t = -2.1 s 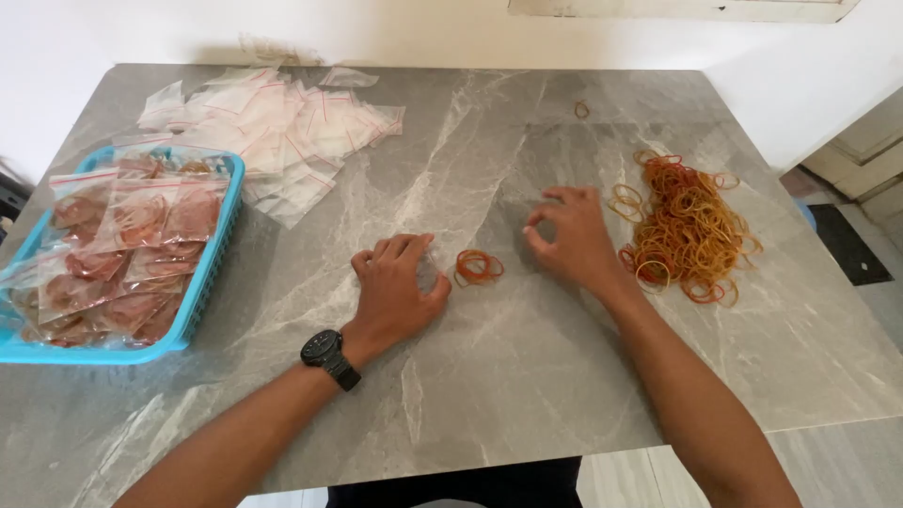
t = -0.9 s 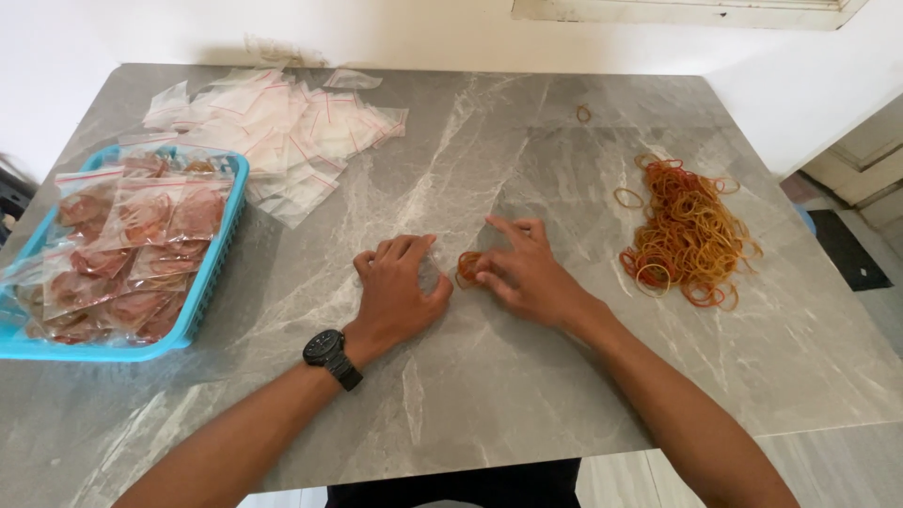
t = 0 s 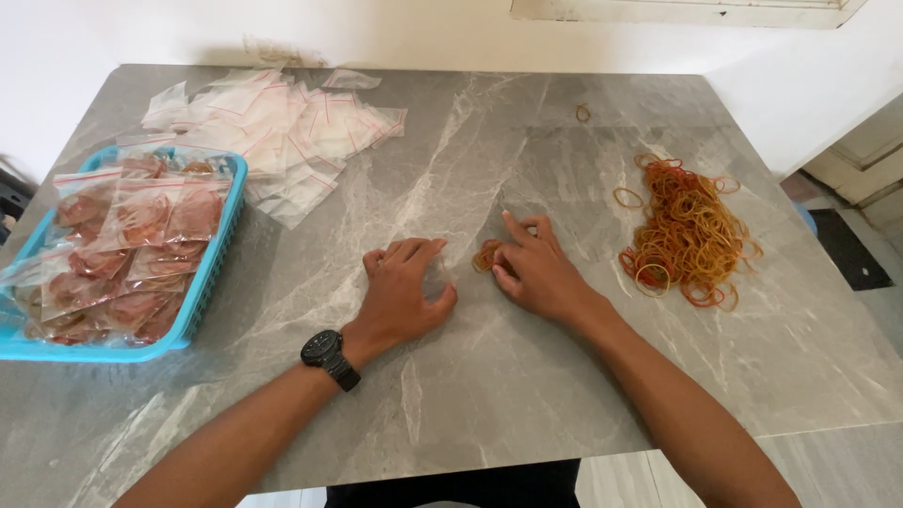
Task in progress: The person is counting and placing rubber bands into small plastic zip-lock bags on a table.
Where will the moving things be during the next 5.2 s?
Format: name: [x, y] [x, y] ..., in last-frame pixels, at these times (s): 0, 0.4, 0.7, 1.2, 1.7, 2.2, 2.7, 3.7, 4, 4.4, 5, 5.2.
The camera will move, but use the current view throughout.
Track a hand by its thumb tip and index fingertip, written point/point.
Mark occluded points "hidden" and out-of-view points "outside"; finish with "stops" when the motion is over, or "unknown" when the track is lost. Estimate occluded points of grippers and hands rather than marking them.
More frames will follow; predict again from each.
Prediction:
small bunch of orange rubber bands: [487, 257] [487, 254] [477, 261] [463, 279] [458, 289] [454, 273] [452, 284] [451, 283] [451, 294] [450, 293] [452, 281] [448, 285]
small clear zip-lock bag: [436, 277] [442, 277] [449, 279] [452, 284] [454, 289] [452, 273] [452, 283] [454, 281] [451, 293] [450, 291] [452, 281] [451, 282]
left hand: [451, 289]/[447, 245] [463, 288]/[454, 246] [465, 291]/[457, 248] [470, 301]/[467, 254] [474, 308]/[479, 262] [471, 291]/[463, 245] [473, 296]/[468, 252] [471, 296]/[469, 252] [476, 304]/[477, 262] [479, 305]/[476, 258] [477, 295]/[464, 244] [477, 297]/[463, 243]
right hand: [495, 272]/[499, 267] [493, 269]/[499, 267] [483, 276]/[492, 280] [472, 284]/[466, 287] [479, 304]/[457, 294] [490, 273]/[482, 265] [481, 294]/[460, 278] [490, 292]/[473, 282] [480, 306]/[460, 299] [468, 312]/[451, 295] [480, 271]/[477, 270] [475, 273]/[464, 281]

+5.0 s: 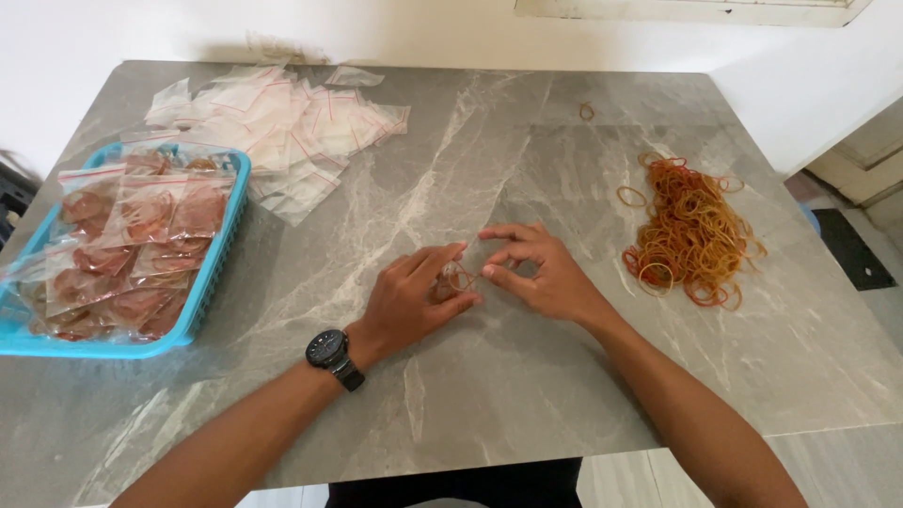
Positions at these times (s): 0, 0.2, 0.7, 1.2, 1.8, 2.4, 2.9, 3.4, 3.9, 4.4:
small bunch of orange rubber bands: [454, 279] [450, 284] [450, 288] [450, 293] [440, 281] [465, 301] [468, 303] [467, 302] [467, 302] [472, 313]
small clear zip-lock bag: [454, 279] [453, 281] [454, 284] [455, 288] [449, 279] [465, 298] [468, 300] [467, 299] [467, 299] [472, 309]
left hand: [479, 294]/[467, 243] [479, 296]/[466, 242] [492, 309]/[483, 265] [484, 298]/[469, 255] [484, 299]/[455, 235] [460, 269]/[457, 241] [459, 274]/[458, 267] [456, 267]/[455, 265] [455, 267]/[453, 267] [463, 281]/[460, 277]
right hand: [483, 270]/[480, 268] [478, 272]/[467, 279] [465, 294]/[447, 267] [469, 272]/[451, 293] [473, 290]/[468, 291] [482, 274]/[475, 255] [482, 274]/[477, 269] [484, 273]/[483, 274] [482, 275]/[479, 271] [477, 285]/[476, 283]

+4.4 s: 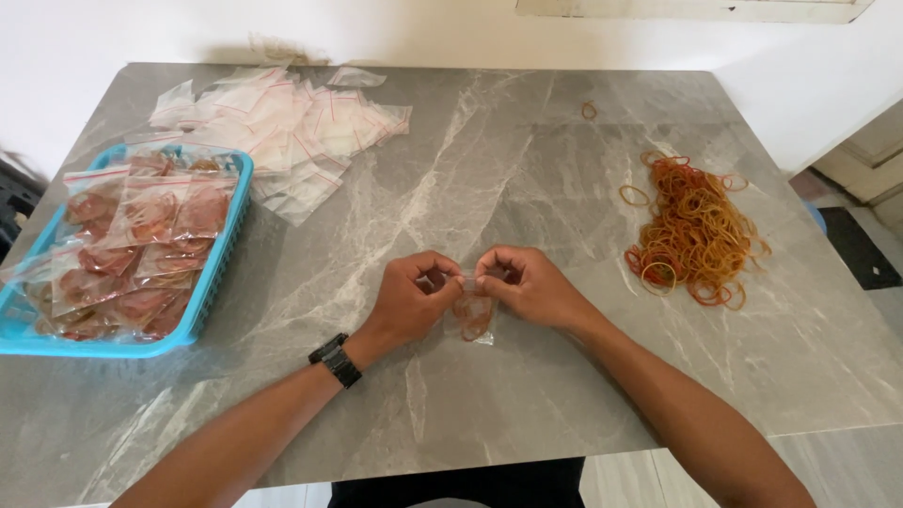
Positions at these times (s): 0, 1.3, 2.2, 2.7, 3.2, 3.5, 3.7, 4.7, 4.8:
small bunch of orange rubber bands: [473, 313] [475, 302] [471, 308] [457, 309] [454, 296] [421, 231] [256, 171] hidden hidden
small clear zip-lock bag: [473, 309] [475, 298] [471, 304] [459, 304] [454, 293] [419, 227] [254, 172] [131, 206] [131, 206]
left hand: [463, 281]/[461, 277] [459, 275]/[457, 274] [464, 279]/[463, 278] [461, 275]/[460, 275] [453, 268]/[454, 266] [394, 202]/[403, 203] [198, 136]/[221, 145] [317, 218]/[304, 202] [332, 231]/[308, 220]
right hand: [477, 285]/[476, 283] [485, 273]/[483, 275] [483, 278]/[481, 280] [477, 285]/[478, 283] [480, 269]/[479, 271] [493, 257]/[489, 256] [491, 262]/[487, 263] [484, 262]/[480, 268] [485, 264]/[482, 269]

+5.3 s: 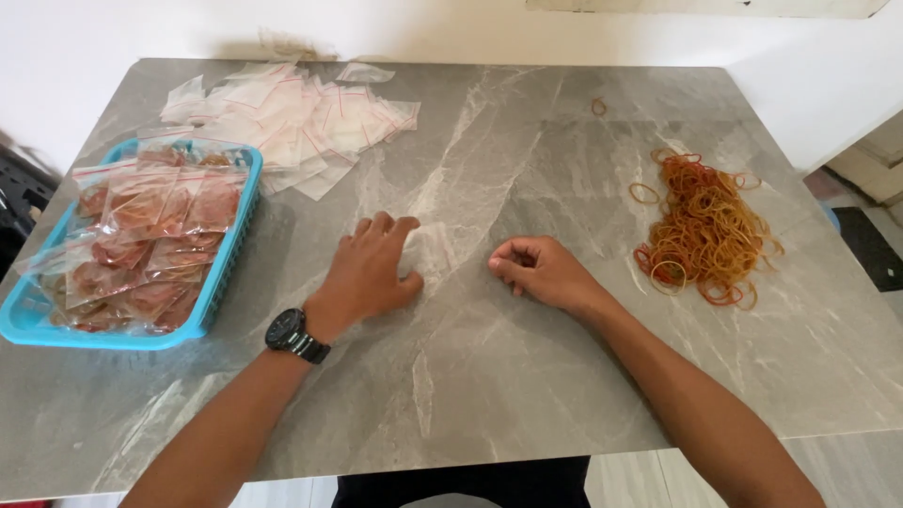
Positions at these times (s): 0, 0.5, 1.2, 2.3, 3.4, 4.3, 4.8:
small clear zip-lock bag: [427, 251] [463, 269] [467, 279] [463, 288] [444, 274] [438, 263] [437, 262]
left hand: [417, 275]/[415, 226] [455, 262]/[448, 257] [490, 320]/[484, 236] [489, 307]/[467, 255] [472, 284]/[452, 249] [461, 267]/[437, 234] [460, 270]/[438, 235]
right hand: [493, 264]/[491, 270] [490, 269]/[489, 259] [476, 284]/[479, 286] [466, 309]/[452, 270] [625, 204]/[642, 196] [675, 202]/[687, 198] [690, 175]/[696, 175]

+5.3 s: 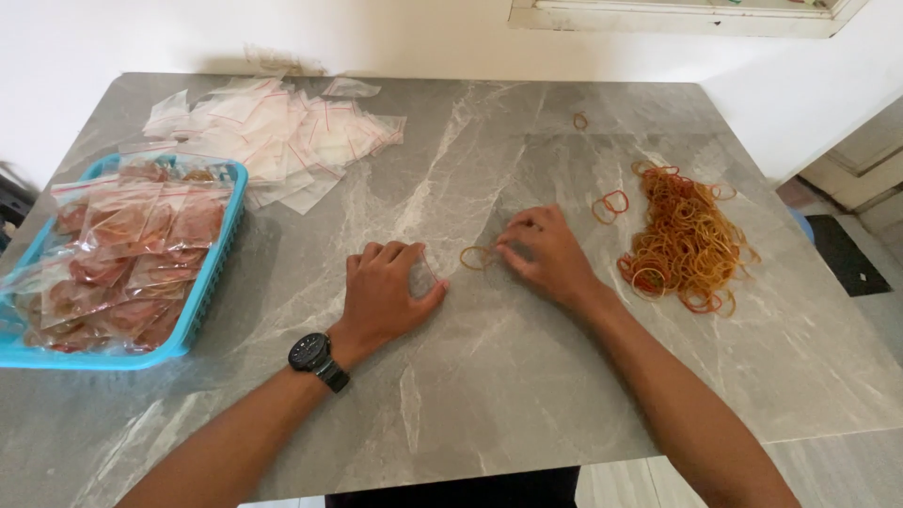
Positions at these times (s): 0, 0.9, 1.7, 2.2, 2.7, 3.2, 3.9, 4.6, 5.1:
red rubber band: [615, 202] hidden hidden [481, 258] [477, 263] [470, 260] stops
right hand: [499, 247]/[502, 240] [606, 204]/[617, 199] [617, 203]/[627, 204] [482, 264]/[488, 260] [478, 284]/[482, 274] [490, 256]/[487, 250] [681, 206]/[687, 226] [651, 175]/[652, 180] [502, 241]/[500, 234]

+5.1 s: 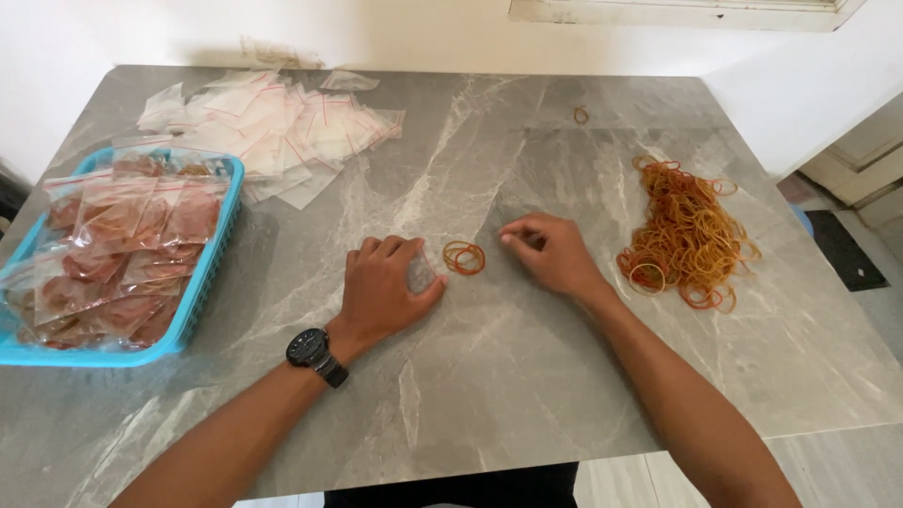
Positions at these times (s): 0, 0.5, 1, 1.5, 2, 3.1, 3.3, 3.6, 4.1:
dark olive rubber band: hidden hidden hidden hidden [637, 189] hidden hidden hidden [525, 226]
right hand: [501, 236]/[499, 230] [471, 266]/[462, 262] [550, 211]/[555, 204] [681, 210]/[673, 215] [662, 176]/[650, 179] [468, 269]/[469, 260] [467, 277]/[465, 271] [477, 266]/[476, 255] [661, 198]/[695, 201]

